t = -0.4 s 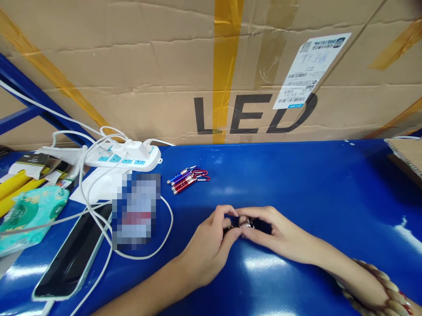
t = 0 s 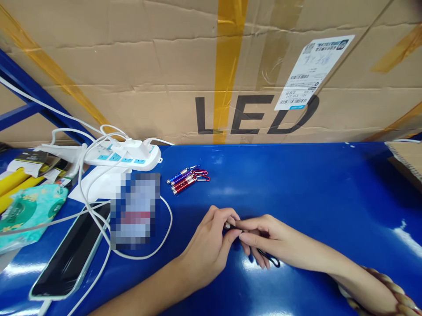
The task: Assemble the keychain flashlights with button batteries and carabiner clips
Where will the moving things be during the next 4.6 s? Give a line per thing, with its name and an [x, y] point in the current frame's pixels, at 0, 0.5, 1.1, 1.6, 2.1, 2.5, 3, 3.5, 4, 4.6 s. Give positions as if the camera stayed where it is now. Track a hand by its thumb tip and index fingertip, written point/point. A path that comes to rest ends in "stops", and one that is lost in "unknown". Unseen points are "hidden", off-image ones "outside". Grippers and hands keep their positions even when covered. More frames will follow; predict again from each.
black keychain flashlight: [245, 231] [244, 218] [249, 223] [248, 221] [247, 218] [248, 221] [247, 217] [244, 218] [255, 185] [283, 166]
left hand: [230, 227]/[239, 226] [224, 211]/[229, 201] [215, 204]/[230, 202] [214, 206]/[227, 202] [215, 206]/[229, 204] [218, 209]/[230, 207] [218, 207]/[228, 207] [217, 209]/[229, 205] [212, 203]/[223, 201] [216, 214]/[223, 204]
right hand: [237, 235]/[240, 253] [240, 220]/[224, 213] [234, 223]/[227, 224] [236, 222]/[228, 222] [238, 217]/[228, 217] [236, 224]/[230, 222] [235, 221]/[230, 217] [239, 219]/[229, 216] [259, 188]/[248, 180] [291, 168]/[281, 164]

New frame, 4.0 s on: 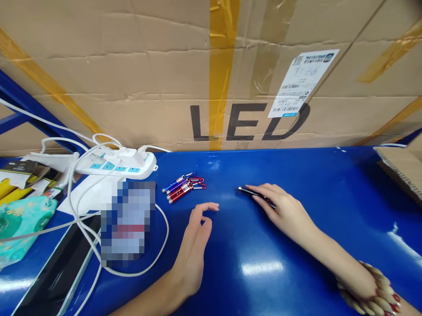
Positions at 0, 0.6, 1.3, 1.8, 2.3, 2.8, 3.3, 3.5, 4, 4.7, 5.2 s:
black keychain flashlight: [252, 193] [279, 173] stops
red keychain flashlight: [180, 195] [180, 195] [182, 197] [230, 231] [243, 246] [241, 242] [244, 236] [241, 232] [242, 240] [236, 241] [237, 239]
left hand: [209, 214]/[220, 211] [213, 225]/[220, 214] [188, 213]/[193, 193] [224, 228]/[234, 230] [233, 241]/[239, 261] [230, 251]/[239, 267] [226, 241]/[243, 254] [225, 242]/[232, 224] [212, 217]/[222, 218] [210, 213]/[223, 219] [210, 213]/[221, 219]
right hand: [256, 196]/[245, 188] [287, 175]/[277, 171] [262, 195]/[252, 193] [233, 241]/[225, 223] [235, 235]/[240, 265] [235, 248]/[230, 258] [233, 238]/[219, 232] [234, 236]/[223, 228] [232, 247]/[227, 243] [232, 246]/[222, 238] [231, 247]/[225, 239]

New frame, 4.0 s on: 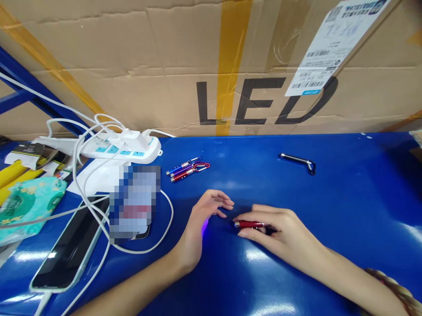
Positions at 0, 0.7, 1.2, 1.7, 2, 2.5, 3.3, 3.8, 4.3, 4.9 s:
red keychain flashlight: [250, 225] [244, 225] [245, 223] [243, 226] [243, 225] [243, 220] [290, 161] [293, 160] stops
red keychain flashlight: [183, 176] [183, 176] [183, 176] [183, 176] [183, 176] [183, 176] [191, 179] [229, 215] [238, 227] [241, 223]
left hand: [218, 200]/[229, 202] [217, 196]/[230, 203] [216, 196]/[228, 203] [217, 196]/[229, 203] [217, 196]/[229, 204] [216, 197]/[230, 205] [195, 189]/[203, 177] [219, 218]/[240, 208] [242, 228]/[251, 225] [238, 211]/[232, 209]
right hand: [239, 231]/[233, 227] [239, 231]/[228, 222] [237, 231]/[231, 224] [238, 232]/[230, 225] [239, 233]/[229, 220] [243, 220]/[229, 214] [301, 167]/[288, 170] [259, 188]/[253, 178] [244, 222]/[229, 200] [242, 226]/[228, 215]

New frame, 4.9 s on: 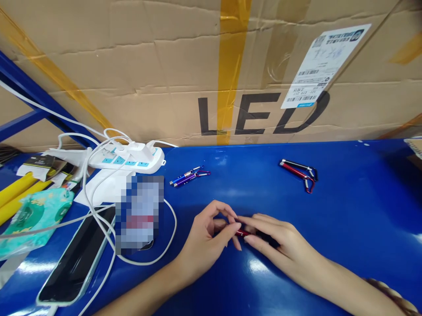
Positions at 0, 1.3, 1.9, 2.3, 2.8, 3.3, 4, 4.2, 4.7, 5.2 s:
red keychain flashlight: [244, 233] [252, 230] [249, 231] [249, 229] [249, 234] [246, 229] [282, 175] [285, 170] [290, 172] [290, 172]
purple keychain flashlight: [185, 180] [185, 180] [185, 180] [185, 180] [185, 180] [185, 180] [185, 180] [184, 179] [225, 211] [246, 231]
left hand: [240, 222]/[235, 220] [219, 208]/[228, 212] [214, 208]/[229, 212] [216, 208]/[230, 213] [216, 209]/[231, 215] [214, 206]/[229, 212] [195, 193]/[191, 179] [189, 192]/[192, 182] [219, 210]/[228, 206] [243, 229]/[246, 229]
right hand: [245, 236]/[231, 226] [243, 236]/[236, 231] [246, 236]/[233, 225] [246, 233]/[234, 223] [243, 242]/[234, 231] [248, 234]/[233, 223] [288, 178]/[279, 181] [297, 178]/[284, 175] [258, 203]/[248, 195] [244, 239]/[236, 234]

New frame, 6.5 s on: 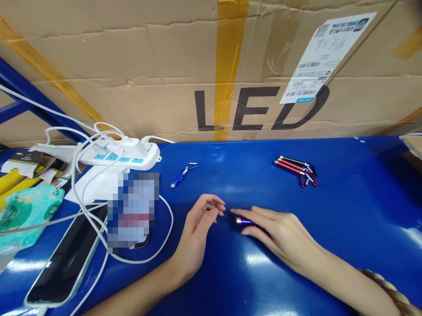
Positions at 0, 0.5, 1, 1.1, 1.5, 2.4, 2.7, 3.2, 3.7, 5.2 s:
purple keychain flashlight: [249, 222] [245, 232] [245, 231] [243, 230] [245, 235] [246, 236] [242, 238] [247, 235] [248, 234] [248, 230]
left hand: [215, 205]/[225, 206] [215, 218]/[229, 204] [219, 212]/[234, 208] [218, 211]/[233, 208] [217, 211]/[233, 209] [218, 213]/[234, 210] [219, 214]/[234, 211] [220, 216]/[235, 213] [221, 215]/[236, 212] [224, 217]/[239, 217]
right hand: [243, 226]/[232, 213] [242, 240]/[231, 231] [242, 240]/[232, 228] [242, 240]/[229, 224] [241, 243]/[230, 225] [244, 245]/[231, 226] [242, 244]/[229, 225] [241, 243]/[233, 227] [243, 241]/[233, 225] [244, 239]/[231, 217]

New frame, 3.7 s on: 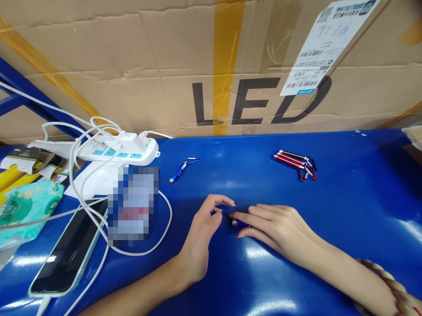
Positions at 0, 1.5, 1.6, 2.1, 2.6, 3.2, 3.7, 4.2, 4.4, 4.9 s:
purple keychain flashlight: [245, 225] [245, 221] [246, 221] [250, 198] [272, 170] [280, 162] [284, 165] stops
blue keychain flashlight: [179, 173] [179, 173] [179, 173] [179, 173] [179, 173] [215, 190] [237, 220] [244, 218] [244, 215] [244, 220]
left hand: [219, 208]/[234, 205] [222, 210]/[237, 210] [221, 209]/[236, 210] [219, 203]/[226, 196] [192, 187]/[190, 176] [206, 198]/[218, 197] [229, 214]/[238, 218] [230, 212]/[236, 218] [226, 210]/[231, 203] [214, 207]/[228, 200]
right hand: [240, 233]/[232, 218] [241, 231]/[229, 210] [242, 231]/[229, 212] [250, 199]/[239, 183] [289, 176]/[274, 176] [282, 173]/[277, 165] [239, 225]/[224, 205] [241, 223]/[226, 207] [244, 219]/[231, 210] [244, 221]/[233, 217]

